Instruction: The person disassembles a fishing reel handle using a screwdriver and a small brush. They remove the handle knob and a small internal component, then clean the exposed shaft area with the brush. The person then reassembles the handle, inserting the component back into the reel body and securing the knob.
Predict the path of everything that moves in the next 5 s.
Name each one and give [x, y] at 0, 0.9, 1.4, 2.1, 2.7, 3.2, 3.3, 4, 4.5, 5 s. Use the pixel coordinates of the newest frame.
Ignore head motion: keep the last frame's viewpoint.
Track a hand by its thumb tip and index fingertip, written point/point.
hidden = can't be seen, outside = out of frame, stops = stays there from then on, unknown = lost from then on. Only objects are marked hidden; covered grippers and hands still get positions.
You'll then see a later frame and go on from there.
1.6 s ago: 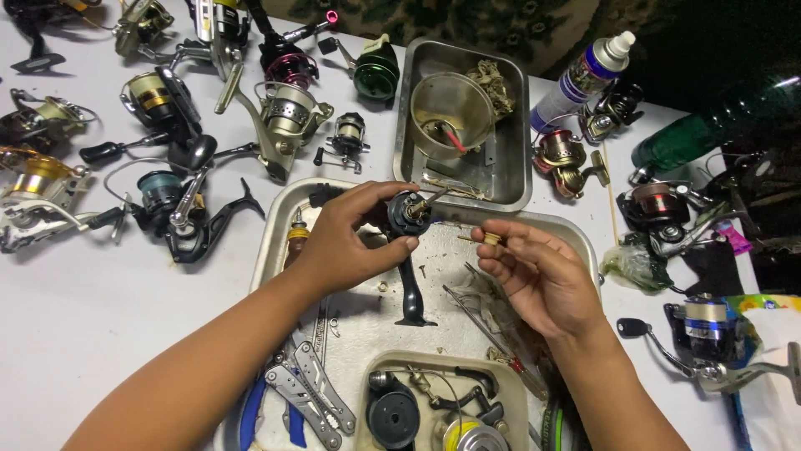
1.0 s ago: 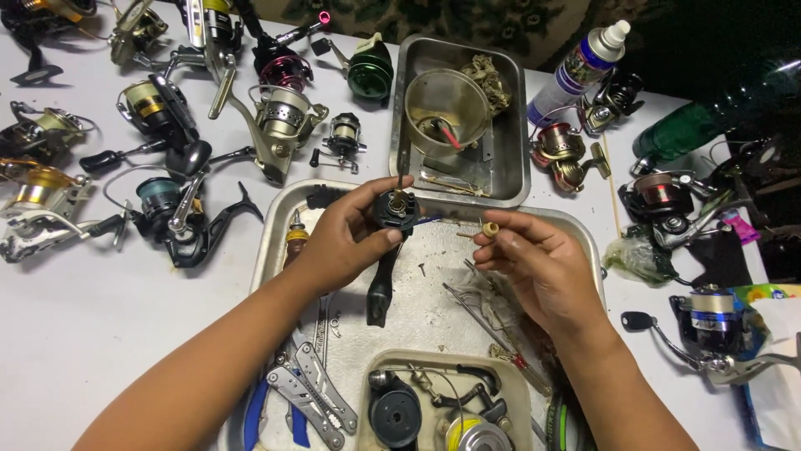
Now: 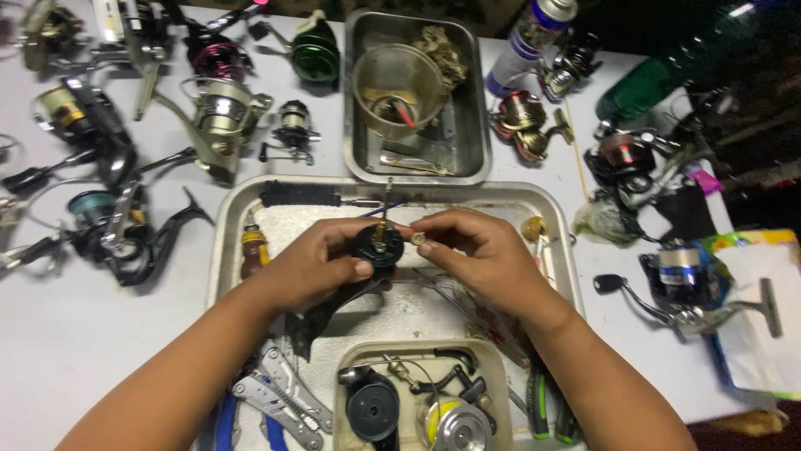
black fishing reel body: [369, 257] [367, 249] [368, 249] [368, 249] [377, 254] [382, 257] [382, 257] [383, 261] [387, 262] [382, 255]
small brass sleeve: [419, 238] [411, 226] [410, 225] [409, 225] [412, 227] [412, 216] [412, 216] [413, 217] [417, 218] [414, 210]
thin pink-handled brush: [541, 257] [542, 279] [613, 239] [576, 229] [612, 227] [494, 254] [490, 260] [477, 263] [477, 275] [521, 255]
left hand: [369, 265]/[402, 241] [370, 267]/[396, 224] [370, 266]/[394, 223] [370, 271]/[396, 227] [386, 267]/[406, 224] [385, 279]/[413, 212] [386, 280]/[412, 213] [388, 286]/[414, 215] [391, 288]/[418, 216] [382, 278]/[408, 207]
right hand: [420, 248]/[414, 224] [551, 264]/[541, 269] [587, 228]/[586, 226] [557, 228]/[555, 224] [583, 226]/[583, 221] [466, 247]/[468, 239] [462, 252]/[461, 242] [451, 249]/[454, 250] [449, 257]/[448, 253] [492, 253]/[497, 239]

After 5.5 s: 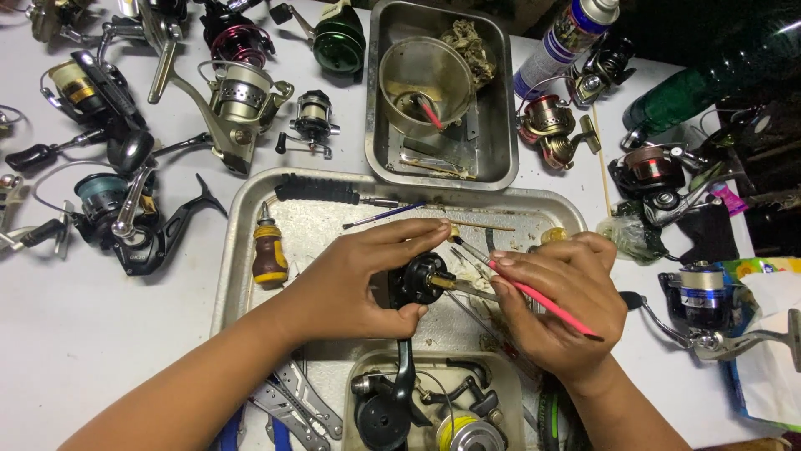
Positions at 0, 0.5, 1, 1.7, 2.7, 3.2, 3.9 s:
black fishing reel body: [417, 283] [417, 287] [419, 286] [405, 258] [389, 251] [386, 261] [390, 270]
small brass sleeve: [452, 232] [454, 234] [455, 234] [440, 214] [434, 207] [441, 221] [471, 233]
thin pink-handled brush: [526, 287] [522, 294] [522, 289] [602, 292] [574, 295] hidden hidden
left hand: [417, 311]/[450, 234] [421, 318]/[452, 237] [417, 316]/[452, 235] [412, 277]/[431, 203] [401, 264]/[423, 210] [385, 277]/[431, 215] [382, 287]/[442, 226]
right hand: [495, 270]/[498, 265] [492, 280]/[499, 271] [498, 277]/[510, 273] [577, 268]/[583, 276] [572, 292]/[567, 279] [488, 262]/[491, 240] [458, 248]/[474, 225]

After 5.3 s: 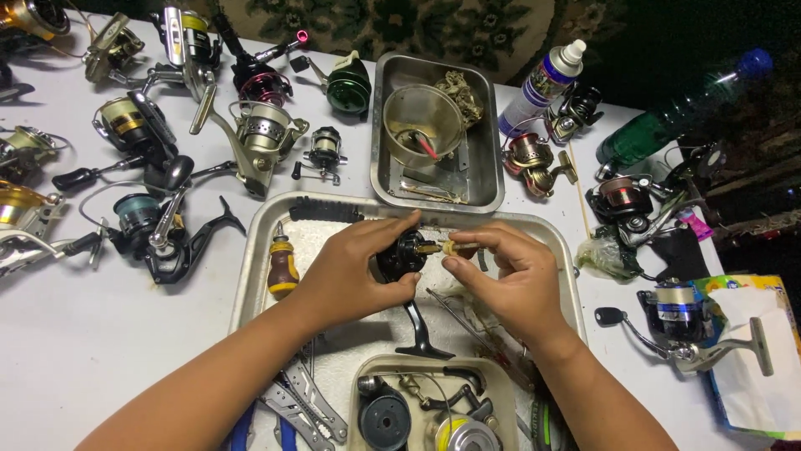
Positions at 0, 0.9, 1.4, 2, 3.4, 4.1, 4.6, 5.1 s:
black fishing reel body: [400, 261] [410, 267] [408, 267] [409, 269] [404, 262] [393, 263] [393, 253] [367, 219]
small brass sleeve: [449, 248] [430, 259] [422, 247] [426, 250] [431, 256] [439, 258] [503, 237] [490, 225]
left hand: [415, 278]/[419, 216] [414, 294]/[419, 238] [405, 280]/[417, 233] [408, 284]/[417, 235] [416, 282]/[416, 228] [412, 284]/[415, 229] [406, 278]/[409, 225] [373, 227]/[366, 184]
right hand: [446, 261]/[455, 237] [434, 275]/[431, 241] [450, 257]/[440, 234] [446, 255]/[438, 245] [433, 268]/[435, 243] [439, 268]/[440, 246] [503, 246]/[507, 224] [500, 231]/[484, 223]

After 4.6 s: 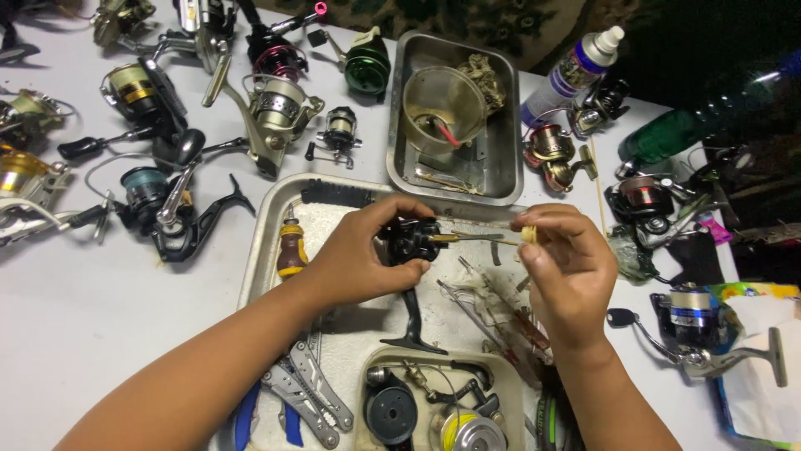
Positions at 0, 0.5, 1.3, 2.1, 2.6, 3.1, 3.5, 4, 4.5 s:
black fishing reel body: [411, 244] [385, 207] [337, 175] [336, 172] [331, 169] [350, 178] [404, 231] [421, 240] [424, 242]
small brass sleeve: [528, 234] [512, 220] [368, 245] [358, 256] [356, 256] hidden hidden hidden hidden
small silver ring: hidden hidden [371, 285] [371, 285] [370, 285] [368, 286] [455, 222] [456, 242] [449, 245]
left hand: [423, 270]/[429, 216] [391, 216]/[384, 170] [342, 181]/[328, 141] [337, 176]/[326, 138] [334, 173]/[322, 137] [353, 190]/[338, 142] [418, 258]/[405, 196] [431, 265]/[416, 211] [430, 265]/[431, 208]
right hand: [528, 243]/[532, 220] [522, 227]/[504, 217] [373, 255]/[376, 244] [369, 264]/[357, 255] [332, 312]/[335, 314] [381, 292]/[378, 281] [455, 238]/[460, 233] [456, 236]/[459, 232] [453, 248]/[454, 241]

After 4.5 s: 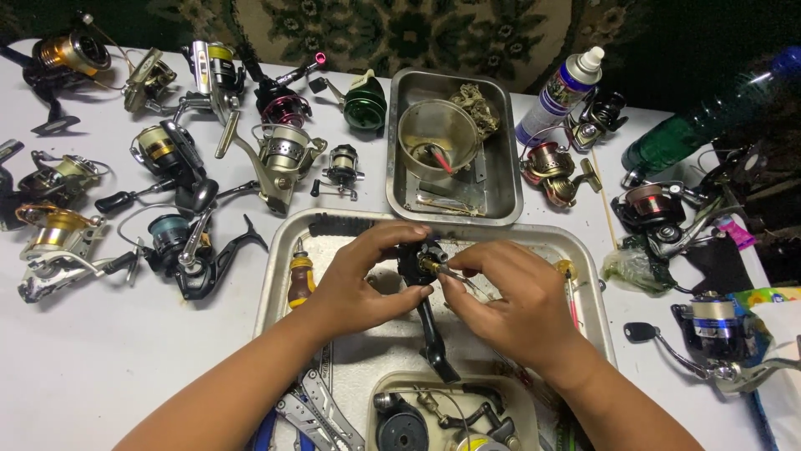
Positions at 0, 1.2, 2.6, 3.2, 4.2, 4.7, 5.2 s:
black fishing reel body: [419, 267] [418, 280] [472, 238] [464, 236] [474, 263] stops
thin pink-handled brush: [572, 303] [572, 303] [572, 303] [575, 317] [557, 254] [560, 249] [568, 246]
left hand: [428, 289]/[423, 234] [419, 299]/[420, 234] [476, 246]/[470, 204] [470, 252]/[466, 203] [476, 270]/[484, 225] [477, 268]/[484, 224] [478, 271]/[477, 220]
right hand: [446, 271]/[446, 265] [441, 286]/[435, 254] [516, 329]/[518, 324] [570, 309]/[582, 317] [552, 256]/[555, 251] [556, 249]/[560, 247] [566, 248]/[568, 247]

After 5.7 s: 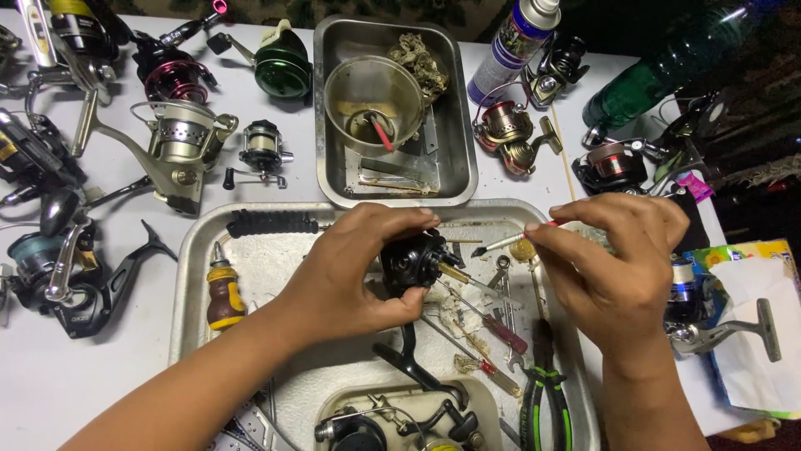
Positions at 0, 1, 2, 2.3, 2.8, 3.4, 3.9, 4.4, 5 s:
black fishing reel body: [411, 266] [415, 272] [398, 238] [396, 240] [396, 236] [396, 233] stops
thin pink-handled brush: [543, 228] [526, 240] [501, 248] [494, 246] [498, 243] [496, 247] [553, 281] [537, 283] [532, 267]
left hand: [424, 299]/[430, 218] [421, 292]/[430, 234] [415, 262]/[395, 185] [413, 263]/[397, 182] [411, 259]/[393, 185] [413, 257]/[394, 188] [404, 252]/[390, 180] [393, 240]/[381, 173] [394, 246]/[387, 177]
right hand: [532, 227]/[528, 230] [523, 222]/[519, 250] [499, 245]/[500, 248] [490, 236]/[492, 248] [498, 235]/[499, 248] [497, 240]/[495, 250] [556, 284]/[556, 275] [536, 289]/[545, 272] [470, 320]/[468, 315]

